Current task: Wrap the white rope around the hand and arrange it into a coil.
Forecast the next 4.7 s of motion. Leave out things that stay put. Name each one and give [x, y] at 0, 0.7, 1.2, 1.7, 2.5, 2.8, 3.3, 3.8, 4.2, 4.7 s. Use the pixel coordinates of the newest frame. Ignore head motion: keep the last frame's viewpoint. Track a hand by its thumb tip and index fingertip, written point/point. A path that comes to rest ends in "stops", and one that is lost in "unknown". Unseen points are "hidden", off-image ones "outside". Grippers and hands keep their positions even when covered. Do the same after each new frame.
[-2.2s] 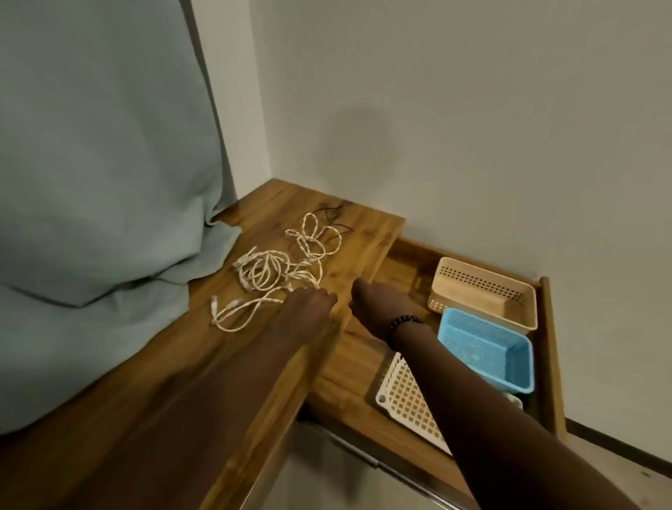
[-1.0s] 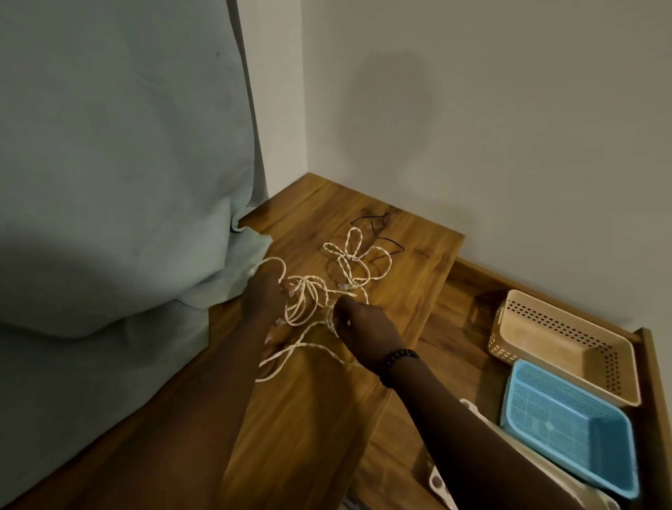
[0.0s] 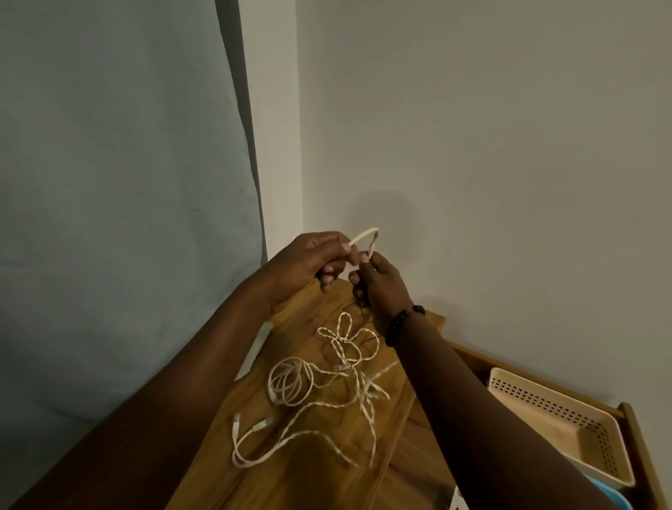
white rope: [366, 315] [464, 335] [460, 362] [527, 332] [481, 297] [468, 251] [445, 228] [427, 246] [465, 239] [565, 306]
left hand: [344, 242]/[357, 263] [431, 249]/[429, 311] [449, 184]/[467, 210] [555, 270]/[523, 311] [518, 161]/[547, 184] [496, 214]/[513, 226] [485, 213]/[490, 221] [453, 232]/[458, 233] [505, 249]/[486, 238] outside/[668, 343]
right hand: [365, 254]/[347, 261] [427, 249]/[436, 275] [425, 299]/[426, 353] [508, 294]/[511, 282] [508, 282]/[460, 299] [548, 270]/[491, 268] [488, 270]/[482, 268] [592, 302]/[581, 298] [512, 259]/[490, 268] [565, 239]/[546, 261]

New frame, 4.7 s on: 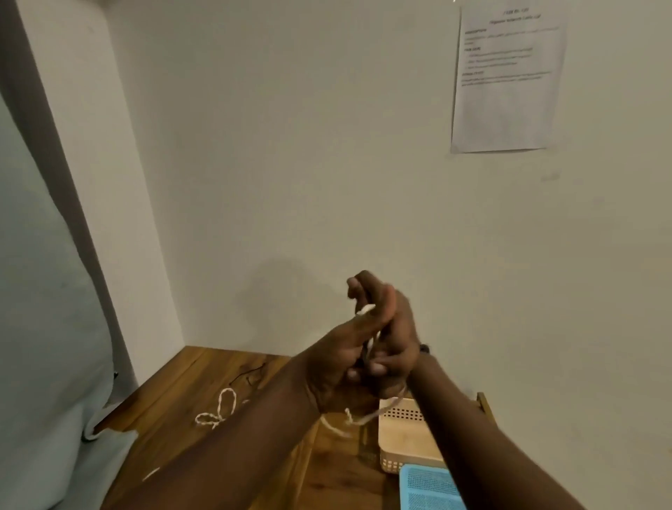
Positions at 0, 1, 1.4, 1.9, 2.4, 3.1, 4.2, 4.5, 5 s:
white rope: [368, 336] [349, 280] [300, 309] [367, 331] [367, 292] [306, 306] [352, 275] [344, 299] [369, 326]
left hand: [400, 299]/[391, 358] [375, 247]/[390, 293] [308, 262]/[323, 301] [396, 336]/[369, 373] [377, 287]/[357, 326] [348, 293]/[337, 331] [367, 269]/[336, 310] [359, 255]/[356, 311] [365, 253]/[394, 309]
right hand: [356, 282]/[350, 301] [336, 318]/[331, 323] [351, 354]/[342, 345] [372, 287]/[366, 326] [370, 292]/[369, 276] [343, 338]/[348, 334] [376, 278]/[333, 291] [359, 279]/[343, 299] [388, 300]/[371, 315]

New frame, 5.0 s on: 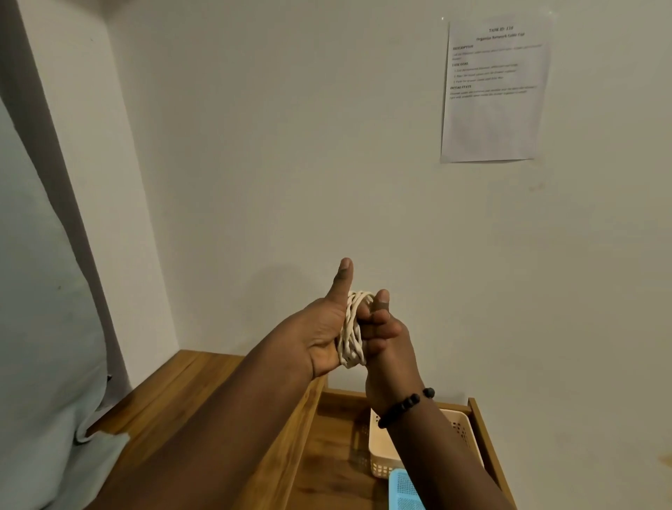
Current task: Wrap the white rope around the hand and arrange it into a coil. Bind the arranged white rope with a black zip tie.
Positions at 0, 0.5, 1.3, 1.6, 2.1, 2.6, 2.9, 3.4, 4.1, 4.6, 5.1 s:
white rope: [354, 328] [367, 319] [352, 328] [328, 392] [253, 426] [235, 407] [235, 405] [267, 377] [329, 362] [303, 347] [276, 342]
black zip tie: [266, 392] [266, 392] [266, 392] [266, 392] [266, 392] [253, 385] [272, 391] [288, 377] [322, 350] [309, 351] [295, 346]
left hand: [350, 257]/[377, 311] [346, 285]/[368, 302] [351, 302]/[349, 302] [321, 367]/[322, 373] [245, 404]/[241, 396] [227, 385]/[226, 391] [226, 383]/[226, 389] [257, 361]/[256, 362] [325, 352]/[311, 342] [293, 332]/[293, 327] [268, 328]/[265, 320]
right hand: [374, 303]/[356, 318] [392, 277]/[362, 300] [362, 306]/[350, 300] [328, 374]/[326, 372] [304, 403]/[299, 400] [269, 404]/[258, 390] [268, 411]/[269, 411] [273, 385]/[277, 393] [320, 369]/[317, 365] [320, 360]/[314, 356] [334, 326]/[324, 314]

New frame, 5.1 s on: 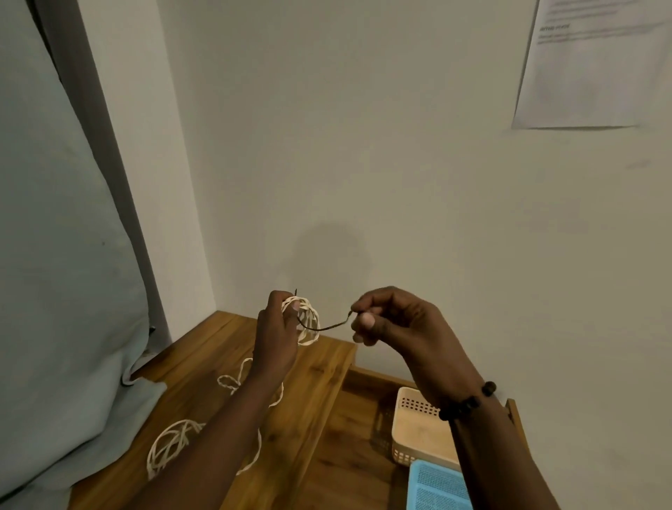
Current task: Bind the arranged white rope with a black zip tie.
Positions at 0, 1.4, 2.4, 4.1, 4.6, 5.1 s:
white rope: [302, 320] [342, 304] [346, 313] [379, 340] [358, 329] [344, 329]
black zip tie: [320, 329] [350, 339] [357, 345] [384, 310] [360, 322] [345, 316]
left hand: [295, 304]/[293, 295] [339, 296]/[336, 279] [343, 309]/[341, 291] [376, 308]/[383, 304] [353, 309]/[356, 308] [341, 310]/[342, 302]
right hand: [365, 315]/[355, 300] [359, 283]/[353, 280] [355, 287]/[352, 287] [376, 361]/[372, 360] [354, 337]/[347, 346] [354, 341]/[345, 354]

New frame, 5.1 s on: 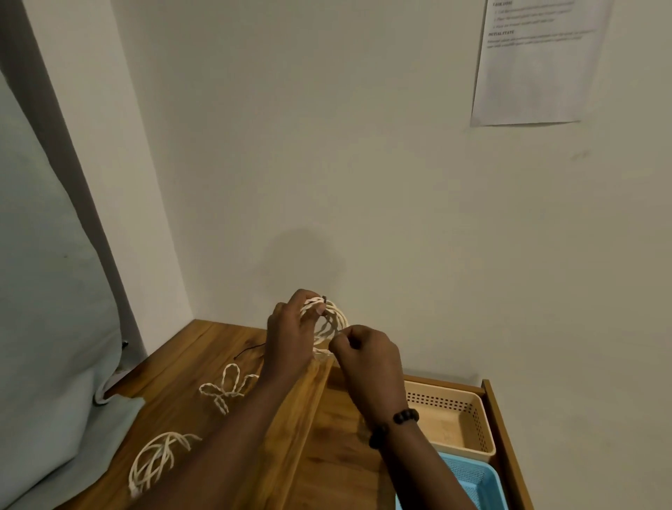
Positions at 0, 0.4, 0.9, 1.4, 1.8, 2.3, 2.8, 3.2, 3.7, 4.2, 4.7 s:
white rope: [326, 324] [340, 348] [362, 349] [356, 349] [338, 337] [341, 336] [342, 335] [341, 337] [343, 338] [347, 344] [353, 351]
black zip tie: [326, 310] [362, 307] [367, 324] [358, 326] [343, 318] [342, 311] [346, 314] [348, 315] [351, 318] [353, 321] [361, 329]
left hand: [322, 305]/[322, 298] [339, 325]/[344, 309] [362, 327]/[363, 302] [354, 327]/[355, 313] [338, 313]/[337, 302] [335, 312]/[336, 294] [338, 313]/[342, 297] [340, 319]/[342, 300] [345, 321]/[348, 302] [348, 327]/[343, 308] [355, 331]/[357, 315]
right hand: [336, 333]/[328, 347] [379, 298]/[369, 283] [371, 315]/[360, 311] [368, 322]/[357, 324] [345, 348]/[340, 334] [356, 317]/[354, 305] [362, 308]/[359, 302] [363, 310]/[361, 301] [363, 313]/[357, 308] [367, 313]/[361, 303] [378, 319]/[374, 312]

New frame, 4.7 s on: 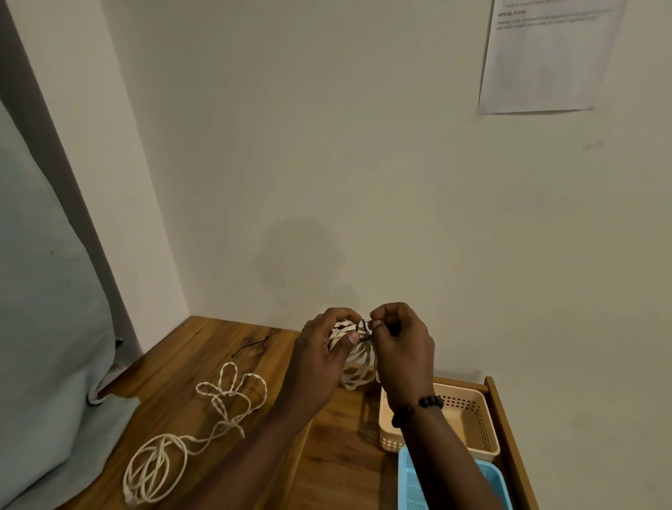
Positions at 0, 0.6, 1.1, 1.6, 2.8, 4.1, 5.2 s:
white rope: [355, 353] [354, 353] [356, 354] [358, 354] [351, 352] [350, 340] [357, 347]
black zip tie: [363, 330] [364, 327] [369, 332] [368, 331] [357, 338] [356, 314] [366, 321]
left hand: [356, 332]/[359, 316] [362, 330]/[354, 316] [362, 333]/[361, 318] [362, 332]/[361, 317] [351, 332]/[342, 313] [348, 319]/[347, 300] [361, 330]/[361, 307]
right hand: [381, 319]/[376, 312] [374, 320]/[372, 310] [385, 329]/[383, 320] [382, 328]/[379, 319] [364, 318]/[349, 309] [368, 310]/[370, 302] [381, 319]/[377, 312]

